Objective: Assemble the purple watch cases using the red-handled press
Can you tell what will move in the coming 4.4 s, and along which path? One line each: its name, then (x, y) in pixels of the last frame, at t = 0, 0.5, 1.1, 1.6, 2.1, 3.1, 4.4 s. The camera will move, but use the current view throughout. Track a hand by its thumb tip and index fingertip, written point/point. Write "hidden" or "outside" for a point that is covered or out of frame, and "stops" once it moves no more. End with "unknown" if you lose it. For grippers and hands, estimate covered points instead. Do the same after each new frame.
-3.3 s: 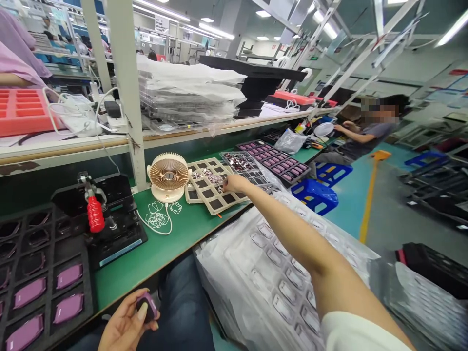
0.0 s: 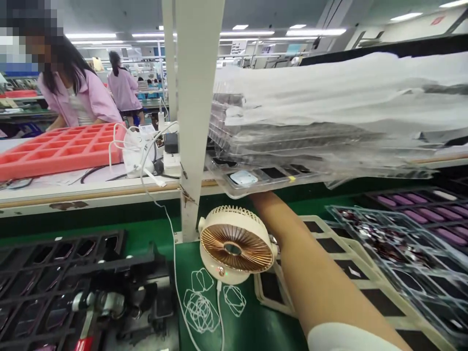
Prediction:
purple watch case: (68, 285) (68, 285) hidden hidden (53, 340) outside outside

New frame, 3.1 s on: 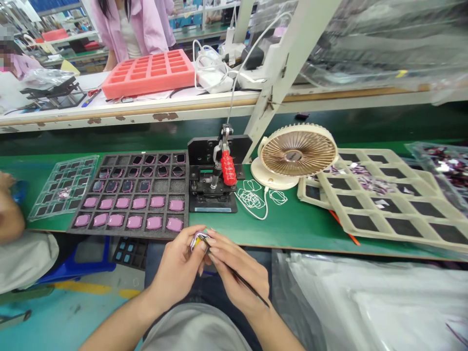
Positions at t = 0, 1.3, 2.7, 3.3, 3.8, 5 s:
purple watch case: (199, 242) (209, 236) (227, 250) (236, 269) (256, 290) (249, 296)
black tweezers: (238, 276) (308, 219) (253, 284) (264, 279) outside (305, 311)
left hand: (206, 239)/(205, 229) (209, 232)/(210, 220) (227, 245)/(224, 236) (239, 277)/(236, 259) (255, 279)/(261, 274) (250, 294)/(257, 282)
right hand: (216, 257)/(210, 251) (309, 209)/(287, 211) (235, 263)/(231, 262) (230, 277)/(240, 254) outside/(414, 337) (270, 292)/(270, 295)

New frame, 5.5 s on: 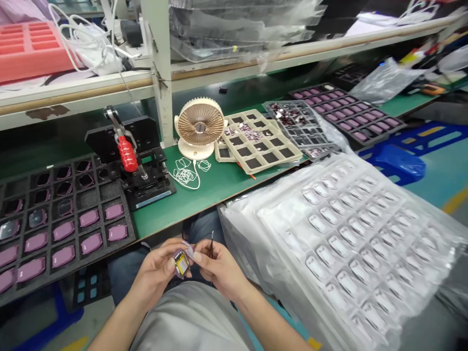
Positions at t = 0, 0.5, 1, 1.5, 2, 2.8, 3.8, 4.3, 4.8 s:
purple watch case: hidden hidden hidden hidden hidden hidden (171, 183) (140, 187) (109, 192)
purple watch case: (181, 263) (167, 254) (167, 253) (158, 244) (160, 232) (159, 207) hidden hidden hidden
black tweezers: (211, 246) (201, 272) (191, 279) (180, 272) (178, 240) (154, 141) (178, 190) (152, 161) (93, 96)
red press handle: (127, 154) (127, 154) (127, 154) (127, 154) (127, 154) (120, 109) (107, 84) (107, 84) (101, 81)
purple watch back cover: (189, 251) (171, 253) (169, 253) (158, 243) (160, 231) (159, 207) hidden hidden hidden
left hand: (177, 261)/(187, 248) (165, 264)/(166, 238) (164, 265)/(165, 239) (157, 247)/(157, 232) (157, 239)/(154, 224) (157, 209)/(163, 204) (148, 191)/(153, 183) (161, 194)/(153, 181) unknown
right hand: (196, 252)/(198, 255) (176, 265)/(173, 258) (178, 263)/(168, 256) (173, 254)/(164, 242) (163, 237)/(175, 247) (117, 132)/(102, 104) (168, 189)/(168, 178) (93, 198)/(96, 193) (66, 115)/(84, 117)

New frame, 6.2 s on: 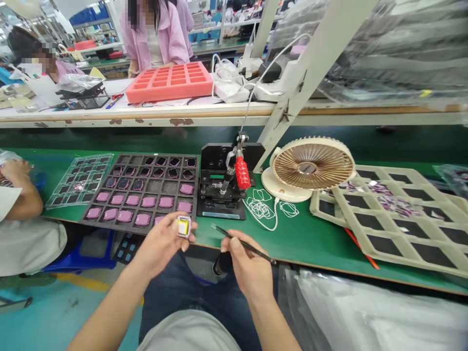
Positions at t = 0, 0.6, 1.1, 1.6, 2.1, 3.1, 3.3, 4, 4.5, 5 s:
purple watch case: (184, 226) (199, 248) (200, 247) (209, 246) (213, 247) (214, 256) (216, 253) (205, 241) (212, 250) (221, 255)
black tweezers: (245, 245) (233, 285) (234, 285) (258, 285) (318, 231) hidden hidden (223, 264) (226, 256) (240, 277)
left hand: (179, 221)/(186, 214) (205, 246)/(206, 238) (207, 246)/(206, 238) (209, 240)/(214, 234) (213, 241)/(219, 237) (214, 252)/(217, 241) (213, 248)/(217, 241) (204, 238)/(201, 228) (209, 254)/(207, 238) (214, 247)/(219, 237)
right hand: (236, 239)/(227, 233) (214, 267)/(208, 257) (214, 267)/(208, 259) (239, 260)/(240, 253) (308, 212)/(289, 216) (347, 195)/(358, 197) (369, 200)/(383, 205) (217, 258)/(211, 254) (211, 260)/(214, 243) (221, 272)/(230, 248)

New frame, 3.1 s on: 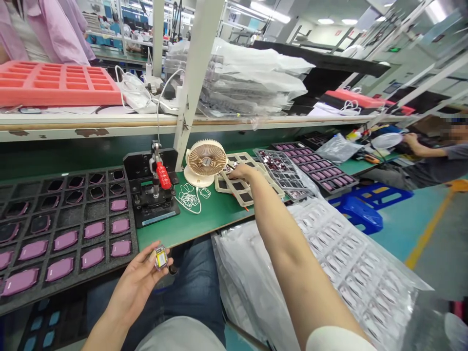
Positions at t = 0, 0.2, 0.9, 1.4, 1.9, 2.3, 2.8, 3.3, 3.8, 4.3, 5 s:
purple watch case: (160, 257) (161, 255) (147, 249) (156, 253) (166, 252) (180, 266) (176, 259) (169, 264) (167, 263) (166, 257) (165, 265)
black tweezers: hidden hidden (168, 260) (169, 252) (183, 262) (322, 263) (313, 230) (198, 257) (194, 254) (191, 280) (190, 293)
purple watch back cover: hidden hidden hidden hidden hidden hidden hidden (180, 257) (179, 260) (169, 257) (166, 265)
left hand: (159, 254)/(160, 243) (157, 251)/(160, 243) (146, 246)/(142, 238) (154, 259)/(149, 245) (157, 250)/(160, 238) (185, 266)/(179, 249) (183, 257)/(180, 246) (177, 267)/(178, 254) (174, 263)/(175, 251) (163, 263)/(161, 244) (166, 275)/(160, 253)
right hand: (228, 173)/(232, 173) (236, 174)/(241, 175) (162, 258)/(156, 257) (157, 264)/(157, 246) (169, 268)/(171, 242) (308, 256)/(302, 254) (301, 232)/(308, 234) (179, 257)/(181, 266) (183, 256)/(182, 259) (173, 270)/(168, 264) (179, 278)/(166, 271)

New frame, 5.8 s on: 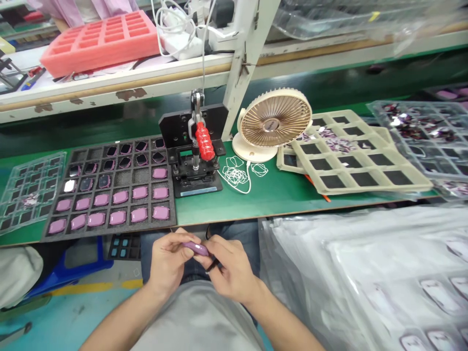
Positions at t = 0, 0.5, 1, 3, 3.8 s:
purple watch case: (196, 249) (206, 239) (203, 200) hidden hidden
black tweezers: (214, 261) (224, 239) (220, 162) (177, 106) (209, 187)
red press handle: (205, 142) (205, 142) (204, 137) (147, 59) (192, 141)
purple watch back cover: (196, 248) (206, 239) (203, 200) hidden hidden
left hand: (195, 248)/(191, 237) (193, 237)/(207, 234) (202, 198)/(209, 192) (206, 190)/(199, 172) (109, 186)/(104, 180)
right hand: (203, 253)/(205, 258) (210, 223)/(217, 249) (200, 134)/(187, 117) (129, 102)/(144, 102) (192, 171)/(190, 151)

